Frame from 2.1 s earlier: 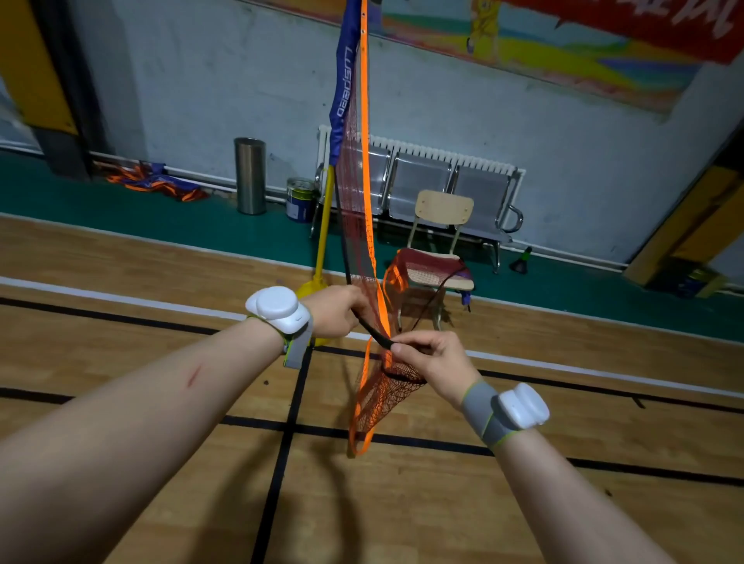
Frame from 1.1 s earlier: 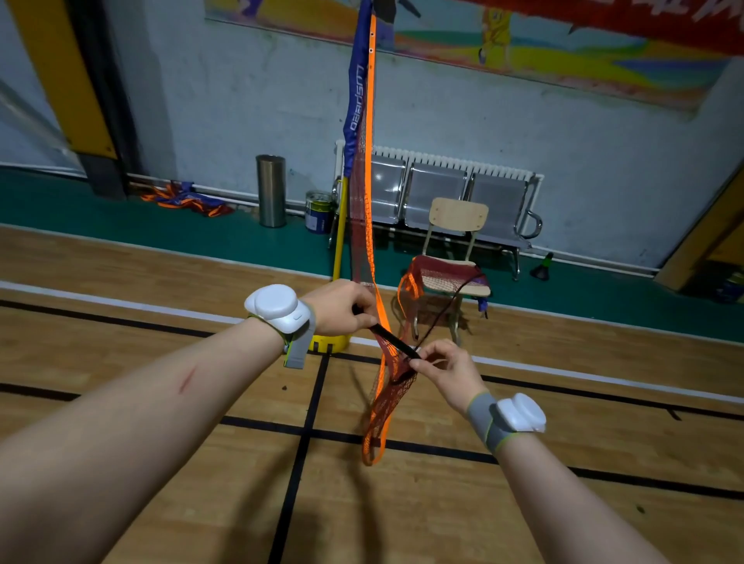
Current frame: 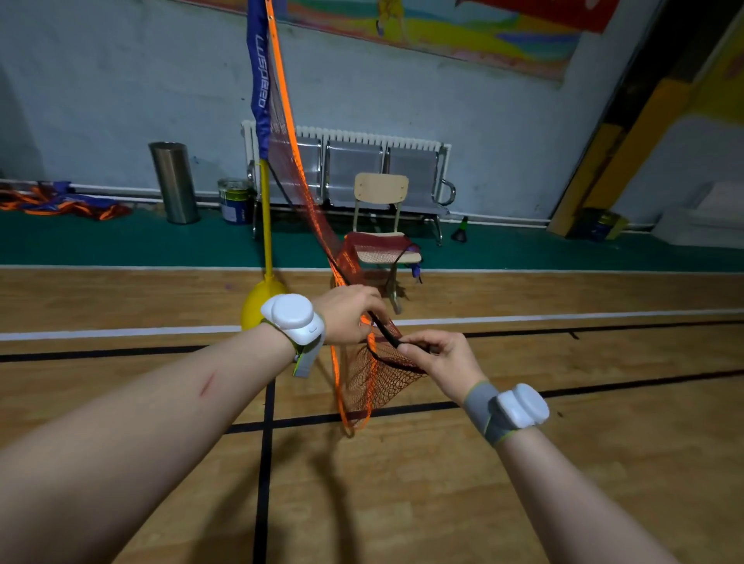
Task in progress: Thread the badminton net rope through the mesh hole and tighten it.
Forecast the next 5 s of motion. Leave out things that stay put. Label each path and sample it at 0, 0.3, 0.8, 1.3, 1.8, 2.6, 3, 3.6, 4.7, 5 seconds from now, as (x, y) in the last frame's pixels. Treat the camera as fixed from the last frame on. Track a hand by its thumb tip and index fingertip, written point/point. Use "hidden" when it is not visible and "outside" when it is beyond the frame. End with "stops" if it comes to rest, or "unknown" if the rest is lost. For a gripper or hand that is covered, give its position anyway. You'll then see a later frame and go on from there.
red badminton net with orange and black edging: (358, 281) (369, 297) (376, 335) (310, 333) (299, 343) (348, 360) (345, 352) (395, 383) (413, 439) (405, 492)
left hand: (371, 326)/(389, 320) (370, 337)/(390, 337) (363, 332)/(360, 335) (270, 345)/(269, 345) (294, 371)/(308, 369) (345, 360)/(346, 363) (318, 351)/(321, 354) (396, 386)/(407, 383) (382, 443)/(383, 441) (397, 518)/(410, 511)
right hand: (399, 348)/(394, 341) (405, 351)/(400, 347) (395, 372)/(409, 370) (357, 379)/(354, 370) (333, 412)/(329, 403) (373, 413)/(389, 405) (395, 398)/(408, 398) (431, 399)/(425, 398) (458, 486)/(445, 475) (436, 554)/(419, 529)

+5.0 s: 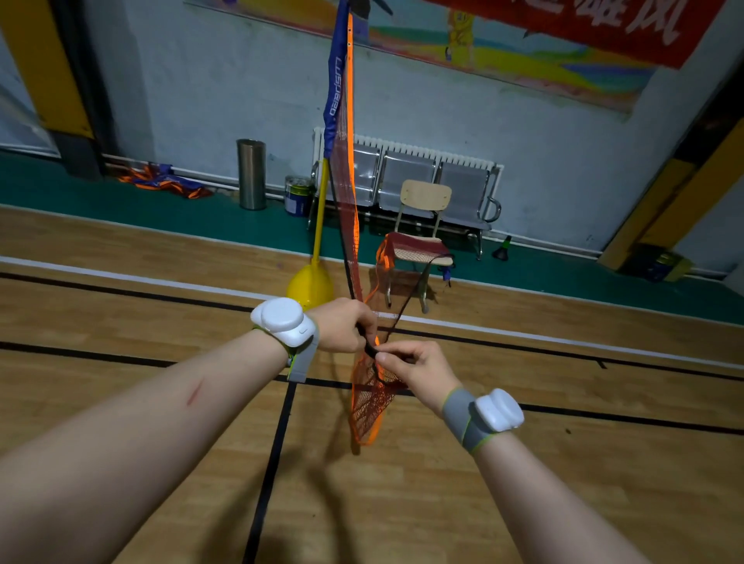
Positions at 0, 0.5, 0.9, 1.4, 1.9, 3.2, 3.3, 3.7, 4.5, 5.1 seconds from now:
red badminton net with orange and black edging: (369, 326) (344, 340) (339, 353) (393, 370) (399, 385) (421, 452) (406, 453) (334, 469) outside outside
left hand: (361, 336)/(371, 341) (326, 331)/(325, 338) (309, 345)/(309, 349) (375, 389)/(389, 377) (377, 380)/(383, 390) (404, 455)/(407, 459) (389, 455)/(388, 460) (296, 457)/(294, 475) outside/(348, 534) outside
right hand: (379, 357)/(373, 349) (358, 401)/(375, 401) (367, 400)/(364, 393) (402, 416)/(396, 404) (401, 438)/(419, 440) (433, 496)/(447, 491) (411, 502)/(434, 501) (364, 529)/(382, 540) outside outside

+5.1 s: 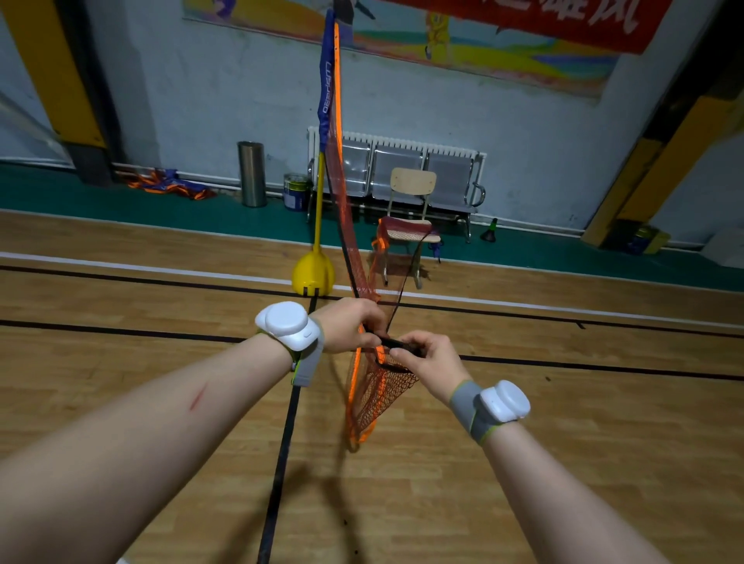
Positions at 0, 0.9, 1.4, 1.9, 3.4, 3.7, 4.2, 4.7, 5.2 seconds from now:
red badminton net with orange and black edging: (374, 331) (397, 332) (444, 364) (440, 391) (339, 503) (326, 496) (399, 537) outside outside
left hand: (381, 340)/(379, 334) (374, 328)/(370, 325) (447, 373)/(457, 346) (445, 377)/(439, 370) (318, 488)/(311, 503) (287, 479)/(280, 499) (358, 500)/(358, 492) outside outside
right hand: (389, 350)/(390, 351) (430, 363)/(446, 362) (467, 384)/(463, 383) (449, 427)/(471, 426) (354, 543)/(364, 550) (359, 550)/(373, 558) outside outside outside

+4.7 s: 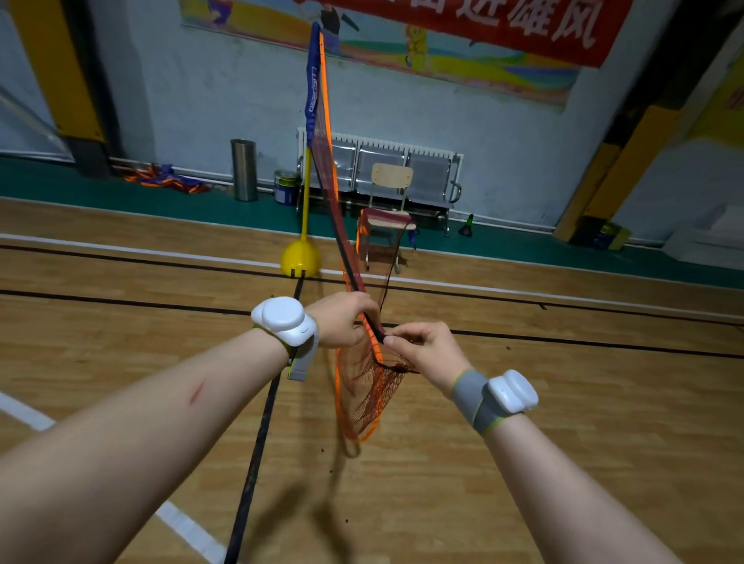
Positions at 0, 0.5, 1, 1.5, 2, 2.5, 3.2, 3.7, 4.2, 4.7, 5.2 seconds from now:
red badminton net with orange and black edging: (367, 326) (352, 326) (295, 323) (286, 366) (262, 390) (277, 377) (303, 379) (328, 415) (330, 418) (358, 433) (313, 476)
left hand: (362, 326)/(379, 315) (346, 306)/(345, 306) (272, 302)/(272, 305) (283, 358)/(320, 338) (265, 383)/(293, 373) (272, 348)/(258, 360) (274, 366)/(285, 360) (324, 394)/(328, 398) (317, 385)/(304, 396) (318, 408)/(311, 413) (296, 456)/(333, 432)
right hand: (384, 340)/(381, 339) (371, 364)/(384, 363) (341, 371)/(349, 375) (317, 387)/(311, 400) (288, 410)/(287, 412) (301, 401)/(312, 406) (325, 398)/(321, 396) (346, 425)/(353, 430) (360, 455)/(384, 458) (403, 468)/(434, 482) (337, 496)/(333, 519)

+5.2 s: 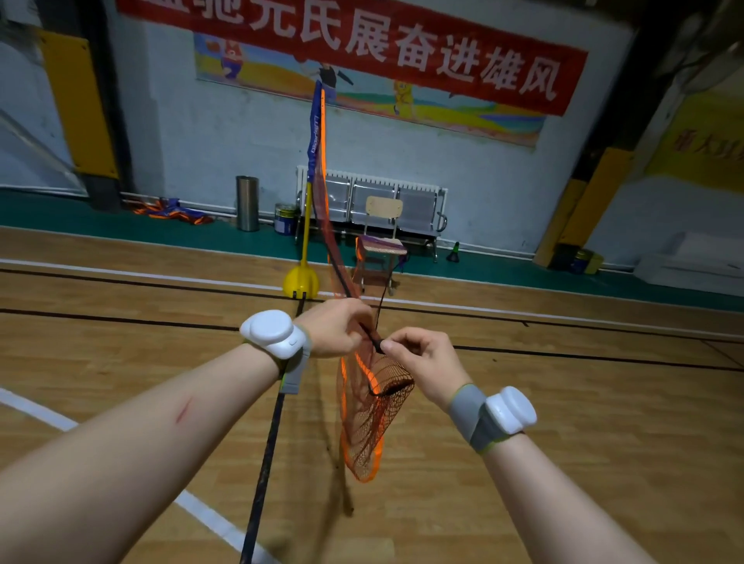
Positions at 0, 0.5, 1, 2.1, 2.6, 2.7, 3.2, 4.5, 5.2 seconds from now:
red badminton net with orange and black edging: (366, 343) (329, 378) (302, 378) (374, 432) (371, 446) (371, 450) (403, 533) outside outside
left hand: (356, 337)/(372, 330) (323, 361)/(329, 368) (268, 358)/(270, 365) (376, 431)/(383, 431) (357, 430)/(355, 434) (353, 433)/(352, 437) (392, 542)/(409, 527) outside outside
right hand: (380, 345)/(380, 353) (338, 409)/(350, 407) (332, 431)/(342, 431) (387, 471)/(401, 474) (383, 492)/(404, 493) (388, 498)/(409, 505) outside/(405, 543) outside outside

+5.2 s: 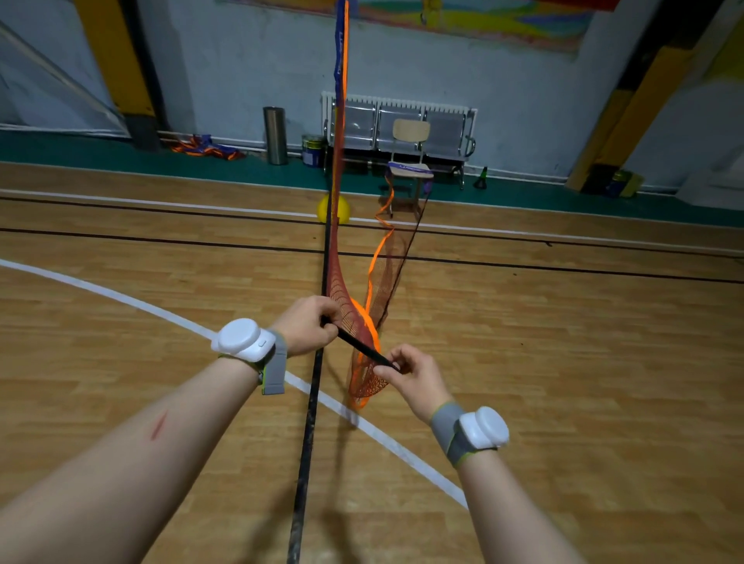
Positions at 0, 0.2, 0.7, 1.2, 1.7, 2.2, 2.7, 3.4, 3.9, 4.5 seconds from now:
red badminton net with orange and black edging: (360, 316) (378, 322) (425, 351) (421, 360) (448, 387) (393, 396) (364, 436) (428, 463) (456, 487) outside
left hand: (334, 324)/(338, 330) (357, 339)/(365, 337) (412, 377)/(417, 379) (391, 374)/(392, 376) (421, 416)/(433, 410) (359, 418)/(368, 412) (318, 428)/(324, 417) (423, 503)/(434, 501) (407, 489)/(418, 496) outside
right hand: (376, 369)/(383, 367) (388, 371)/(392, 370) (426, 395)/(431, 387) (433, 412)/(446, 408) (437, 439)/(427, 424) (398, 458)/(403, 449) (405, 493)/(410, 504) (450, 535)/(464, 545) (482, 560)/outside outside

